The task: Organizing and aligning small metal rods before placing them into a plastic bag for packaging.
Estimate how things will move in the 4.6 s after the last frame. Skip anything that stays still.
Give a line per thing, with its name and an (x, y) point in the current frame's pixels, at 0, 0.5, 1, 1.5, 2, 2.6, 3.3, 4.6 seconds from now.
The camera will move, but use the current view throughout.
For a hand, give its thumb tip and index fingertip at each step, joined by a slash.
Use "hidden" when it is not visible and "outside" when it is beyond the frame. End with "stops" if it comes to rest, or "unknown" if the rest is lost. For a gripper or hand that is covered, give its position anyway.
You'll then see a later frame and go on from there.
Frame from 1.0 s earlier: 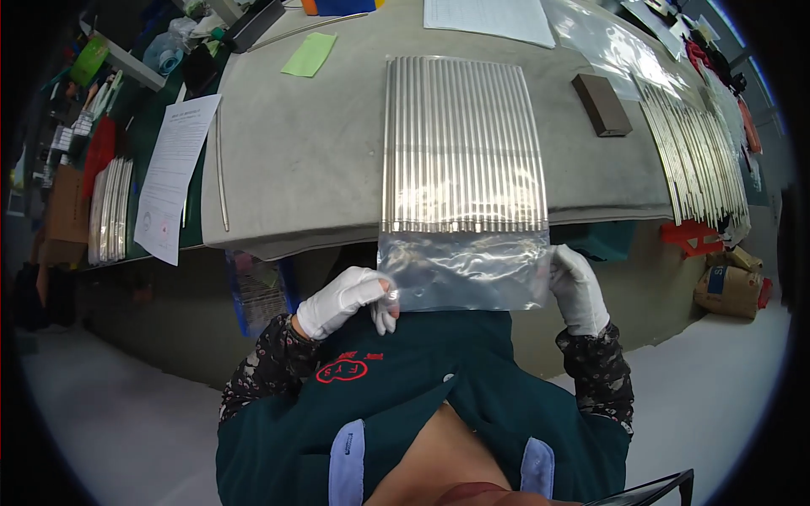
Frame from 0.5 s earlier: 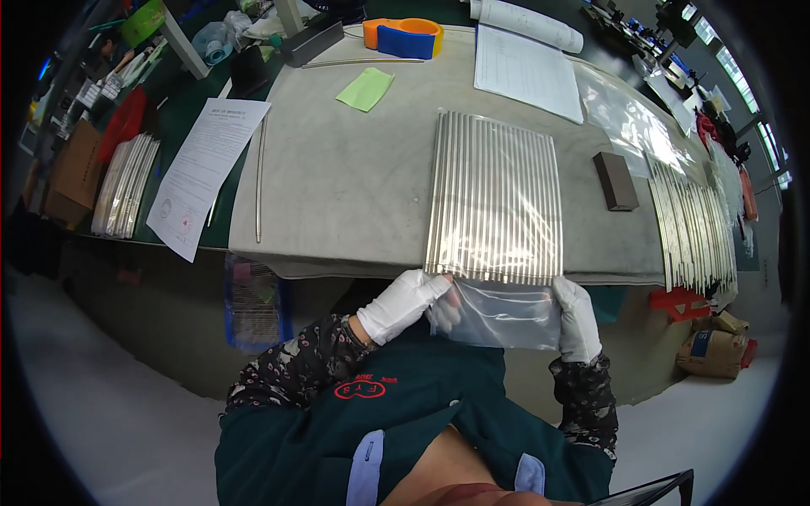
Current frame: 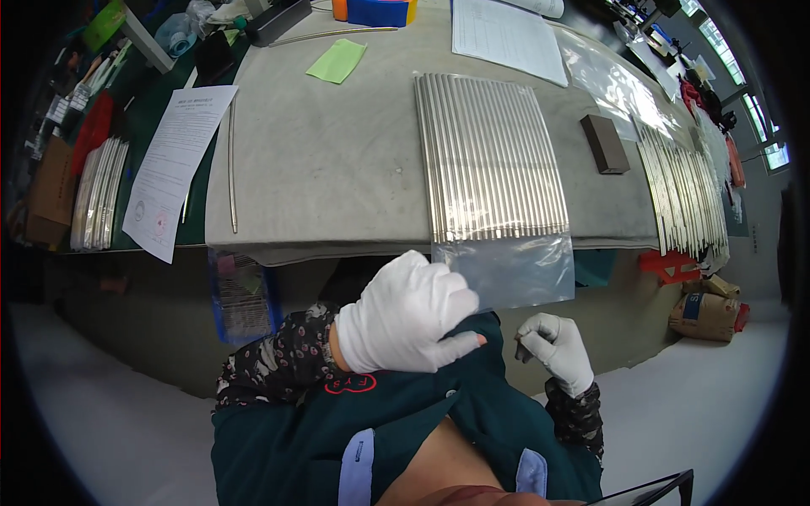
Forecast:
single thin metal rod: hidden hidden hidden (477, 155) (470, 182) (451, 212) (450, 228) hidden
left hand: (472, 336)/(456, 316) (469, 302)/(465, 295) (488, 311)/(475, 302) (457, 291)/(448, 287) (449, 290)/(439, 286) (424, 279)/(419, 276) (422, 197)/(436, 173) (396, 205)/(418, 174)
right hand: (525, 338)/(517, 338) (492, 321)/(491, 314) (464, 267)/(480, 226) (496, 243)/(504, 223) (486, 266)/(483, 255) (451, 317)/(449, 311) (455, 320)/(463, 314) (432, 248)/(448, 264)

